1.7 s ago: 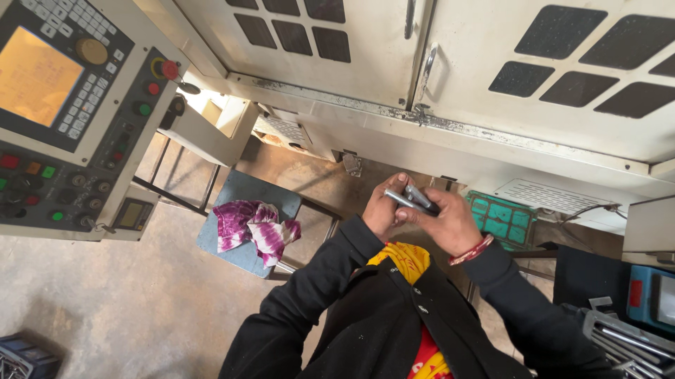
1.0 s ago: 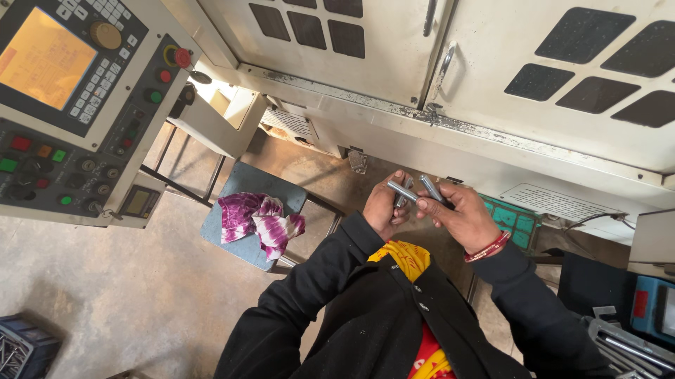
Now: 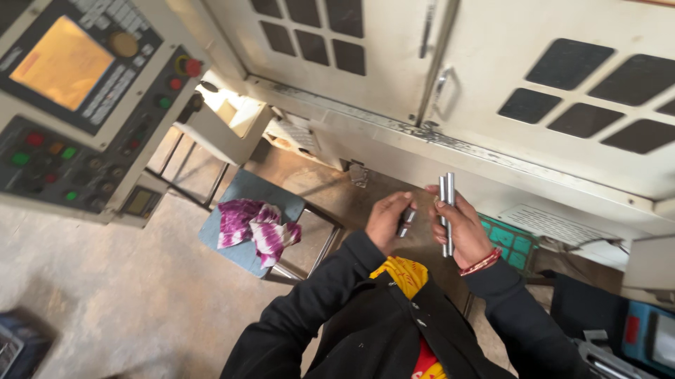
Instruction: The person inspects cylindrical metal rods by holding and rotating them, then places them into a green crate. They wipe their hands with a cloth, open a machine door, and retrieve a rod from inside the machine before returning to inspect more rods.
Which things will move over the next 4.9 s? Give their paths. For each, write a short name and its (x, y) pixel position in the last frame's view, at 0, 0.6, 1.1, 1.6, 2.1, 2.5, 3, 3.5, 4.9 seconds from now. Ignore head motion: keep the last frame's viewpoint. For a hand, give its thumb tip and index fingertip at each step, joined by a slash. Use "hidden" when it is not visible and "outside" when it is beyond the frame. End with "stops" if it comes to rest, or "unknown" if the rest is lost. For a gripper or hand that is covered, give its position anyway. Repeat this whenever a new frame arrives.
steel rod: (444, 215) (443, 227) (444, 219) (438, 206) (440, 209) (438, 206) (442, 194) (539, 303) (463, 205)
steel rod: (450, 211) (449, 219) (450, 212) (448, 191) (444, 189) (442, 193) (453, 188) (553, 307) (471, 199)
flat metal gauge: (406, 220) (420, 214) (414, 202) (419, 204) (411, 201) (410, 203) (421, 198) (516, 297) outside
left hand: (410, 192)/(417, 202) (436, 185)/(432, 192) (434, 172)/(430, 181) (438, 180)/(437, 185) (434, 177)/(438, 180) (435, 181)/(439, 179) (416, 179)/(430, 166) (446, 253)/(461, 243) (435, 191)/(439, 159)
right hand: (439, 204)/(429, 192) (439, 218)/(424, 207) (441, 212)/(426, 203) (440, 202)/(431, 206) (454, 201)/(429, 207) (458, 187)/(427, 208) (432, 200)/(433, 197) (521, 303)/(526, 305) (466, 217)/(465, 199)

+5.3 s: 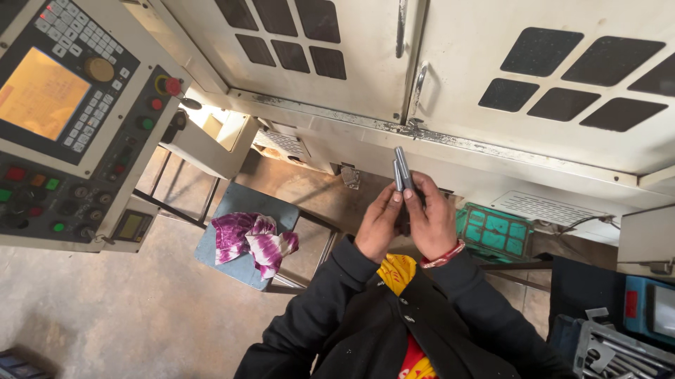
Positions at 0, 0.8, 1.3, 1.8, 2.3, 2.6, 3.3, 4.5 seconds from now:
steel rod: (400, 183) (367, 191) (369, 193) (368, 193) (356, 194) (362, 196) (368, 195) (349, 182)
steel rod: (405, 174) (400, 176) (397, 177) (400, 180) (392, 185) (398, 185) (403, 184) (398, 164)
left hand: (399, 195)/(411, 184) (384, 199)/(388, 194) (382, 200)/(393, 200) (382, 204)/(391, 204) (378, 200)/(380, 184) (384, 202)/(384, 182) (384, 200)/(385, 179) (368, 185)/(379, 171)
right hand: (408, 191)/(405, 180) (405, 182)/(394, 176) (409, 175)/(386, 174) (412, 173)/(392, 180) (409, 186)/(402, 162) (412, 185)/(411, 167) (414, 180)/(412, 169) (424, 177)/(427, 173)

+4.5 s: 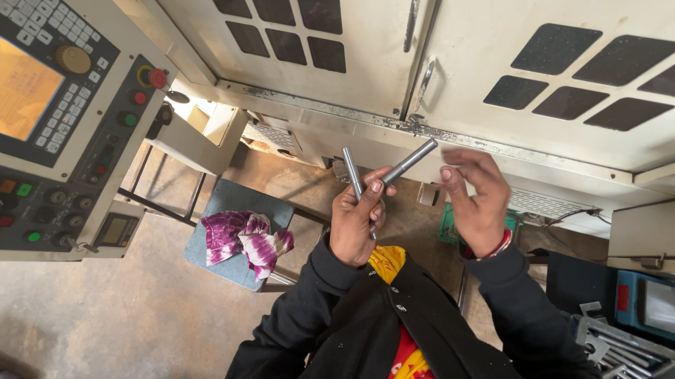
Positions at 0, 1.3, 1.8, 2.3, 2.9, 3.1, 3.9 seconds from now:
steel rod: (355, 181) (402, 175) (380, 166) (364, 161) (390, 150) (397, 143) (414, 132)
steel rod: (407, 163) (409, 178) (388, 170) (374, 166) (407, 150) (416, 144) (438, 136)
left hand: (376, 185)/(387, 170) (406, 196)/(411, 159) (384, 185)/(386, 153) (363, 164)/(372, 151) (383, 155)/(389, 139) (392, 149)/(397, 137) (407, 134)/(410, 111)
right hand: (437, 177)/(440, 173) (400, 181)/(420, 153) (396, 173)/(407, 147) (371, 199)/(368, 193) (411, 169)/(399, 179) (420, 162)/(409, 173) (438, 150)/(429, 154)

